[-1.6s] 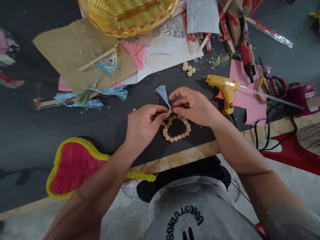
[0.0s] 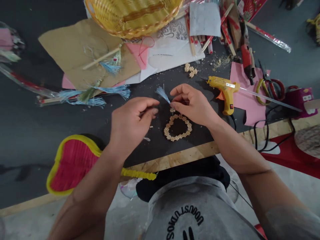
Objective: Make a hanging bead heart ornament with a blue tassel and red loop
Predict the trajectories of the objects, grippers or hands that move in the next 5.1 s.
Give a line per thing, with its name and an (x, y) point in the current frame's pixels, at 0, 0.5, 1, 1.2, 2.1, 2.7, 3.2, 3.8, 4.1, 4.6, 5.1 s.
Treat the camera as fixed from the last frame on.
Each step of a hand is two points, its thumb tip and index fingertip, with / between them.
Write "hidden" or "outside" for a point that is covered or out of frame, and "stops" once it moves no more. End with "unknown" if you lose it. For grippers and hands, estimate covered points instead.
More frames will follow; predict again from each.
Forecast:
yellow hot glue gun: (226, 88) (226, 88) (225, 88) (225, 88) (212, 122) (210, 123) (209, 123) (209, 124) (209, 124) (209, 125) (232, 79)
small wooden flower bead: hidden hidden hidden (153, 124) (170, 126) (169, 126) (169, 126) (169, 126) (168, 126) (168, 127) (152, 113)
left hand: (154, 109)/(160, 105) (150, 128)/(153, 128) (158, 127)/(157, 127) (155, 125)/(152, 121) (172, 130)/(166, 123) (171, 130)/(166, 122) (171, 129)/(166, 121) (171, 129)/(166, 121) (170, 130)/(166, 122) (170, 128)/(165, 123) (156, 115)/(152, 110)
right hand: (171, 105)/(172, 97) (180, 103)/(177, 92) (224, 106)/(229, 108) (226, 104)/(230, 110) (216, 140)/(208, 137) (213, 142)/(208, 140) (212, 141)/(207, 139) (212, 141)/(208, 140) (211, 142)/(207, 140) (212, 145)/(206, 142) (235, 86)/(236, 92)

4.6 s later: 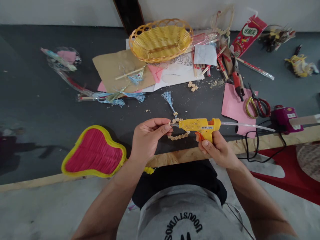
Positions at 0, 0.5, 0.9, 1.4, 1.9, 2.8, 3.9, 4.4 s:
bead heart ornament with blue tassel: (178, 129) (178, 129) (178, 129) (176, 124) (173, 123) stops
yellow hot glue gun: (203, 126) (225, 95) (222, 97) stops
small wooden flower bead: (170, 124) (160, 112) (161, 104) (159, 106) (167, 112) hidden hidden hidden
left hand: (172, 125)/(169, 121) (163, 113)/(159, 110) (161, 104)/(160, 103) (160, 105)/(161, 105) (169, 111)/(168, 111) (170, 115)/(170, 115) (168, 123)/(173, 123) (168, 124)/(174, 125)
right hand: (204, 141)/(201, 141) (226, 99)/(229, 105) (180, 105)/(181, 108) (172, 108)/(175, 112) (174, 109)/(173, 112) (176, 116)/(170, 117) (176, 124)/(173, 119) (176, 124)/(173, 119)

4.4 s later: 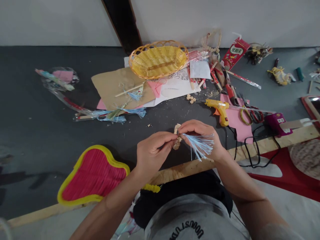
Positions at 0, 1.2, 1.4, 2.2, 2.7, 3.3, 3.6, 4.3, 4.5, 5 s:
left hand: (174, 139)/(179, 140) (176, 142)/(181, 137) (177, 143)/(178, 135) stops

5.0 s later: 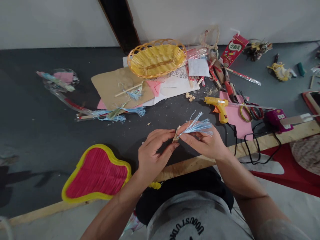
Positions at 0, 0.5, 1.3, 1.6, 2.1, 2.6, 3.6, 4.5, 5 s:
bead heart ornament with blue tassel: (177, 136) (177, 136) (176, 136) (179, 137) (174, 143) (182, 143) (175, 143) (176, 147) (176, 147)
yellow hot glue gun: (218, 105) (218, 105) (218, 105) (218, 105) (218, 105) (218, 105) (218, 105) (219, 103) (233, 97)
small wooden flower bead: (149, 123) (149, 123) (149, 123) (149, 123) (149, 123) (149, 123) (149, 123) (174, 132) (184, 137)
left hand: (176, 142)/(177, 136) (174, 141)/(176, 137) (177, 143)/(178, 135) (182, 147)/(177, 127) (180, 147)/(178, 135) (181, 146)/(182, 137) (143, 128)/(143, 124) (175, 131)/(171, 131) (189, 138)/(183, 137)
right hand: (181, 136)/(177, 136) (181, 137)/(176, 137) (182, 136)/(178, 136) (185, 133)/(181, 134) (182, 138)/(179, 138) (195, 140)/(193, 139) (208, 150)/(207, 148) (221, 116)/(227, 116) (232, 112)/(233, 111)

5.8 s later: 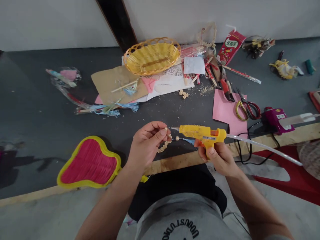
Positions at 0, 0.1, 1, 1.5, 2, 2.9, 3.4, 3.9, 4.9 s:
bead heart ornament with blue tassel: (164, 144) (164, 144) (164, 144) (164, 144) (164, 144) (164, 144) (177, 138) (177, 138) (174, 139)
yellow hot glue gun: (206, 135) (203, 135) (203, 136) (203, 136) (214, 122) (216, 109) stops
small wooden flower bead: (166, 129) (167, 129) (168, 130) (168, 129) (166, 129) (174, 129) hidden hidden hidden
left hand: (170, 131)/(165, 128) (171, 131)/(165, 129) (170, 131)/(167, 128) (170, 131)/(168, 128) (167, 130)/(166, 127) (174, 129)/(174, 129) (176, 133)/(178, 137) (178, 136)/(179, 138) (173, 139)/(178, 123)
right hand: (208, 149)/(199, 146) (206, 150)/(197, 147) (205, 150)/(198, 151) (205, 151)/(199, 153) (219, 131)/(208, 131) (197, 134)/(193, 130) (189, 141)/(184, 138) (187, 140)/(183, 138) (180, 139)/(177, 140)

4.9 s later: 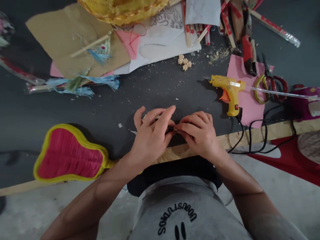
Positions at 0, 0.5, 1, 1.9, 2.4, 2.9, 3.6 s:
bead heart ornament with blue tassel: (171, 129) (162, 127) (154, 120) (157, 120) (167, 127) (171, 129) (171, 129)
right hand: (179, 129)/(175, 128) (179, 128)/(176, 129) (176, 126)/(178, 128) (178, 127)/(174, 128) (189, 126)/(185, 125) (184, 129)/(181, 127) (185, 128)/(181, 127)

